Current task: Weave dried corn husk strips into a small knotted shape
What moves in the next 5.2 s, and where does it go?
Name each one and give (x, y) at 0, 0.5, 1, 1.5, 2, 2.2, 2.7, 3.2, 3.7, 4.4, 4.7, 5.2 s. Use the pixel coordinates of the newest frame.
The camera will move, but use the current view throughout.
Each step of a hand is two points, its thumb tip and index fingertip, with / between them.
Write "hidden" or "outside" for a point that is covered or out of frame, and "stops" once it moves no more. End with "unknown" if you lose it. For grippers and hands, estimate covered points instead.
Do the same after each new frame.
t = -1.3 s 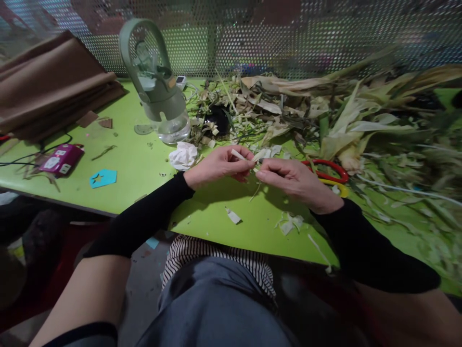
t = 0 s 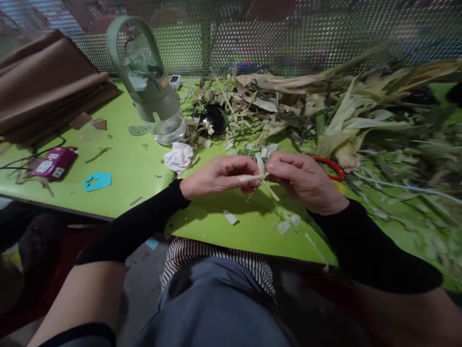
knotted corn husk strips: (262, 177) (251, 155) (255, 161) (264, 177) (259, 169) (258, 167) (263, 170) (266, 178) (262, 173) (264, 168) (256, 162) (251, 152)
left hand: (267, 183)/(257, 184) (259, 158)/(245, 162) (256, 165)/(254, 165) (265, 182)/(262, 183) (271, 173)/(255, 175) (269, 175)/(251, 176) (266, 175)/(257, 177) (263, 186)/(265, 192) (268, 178)/(262, 183) (269, 175)/(263, 178) (259, 165)/(254, 162) (248, 156)/(250, 154)
right hand: (258, 162)/(282, 181) (250, 161)/(259, 179) (265, 148)/(259, 162) (258, 152)/(267, 163) (258, 164)/(264, 158) (251, 173)/(250, 175) (259, 153)/(273, 171) (261, 152)/(274, 173) (258, 156)/(258, 164) (274, 138)/(265, 154) (270, 142)/(264, 158) (265, 142)/(261, 152)

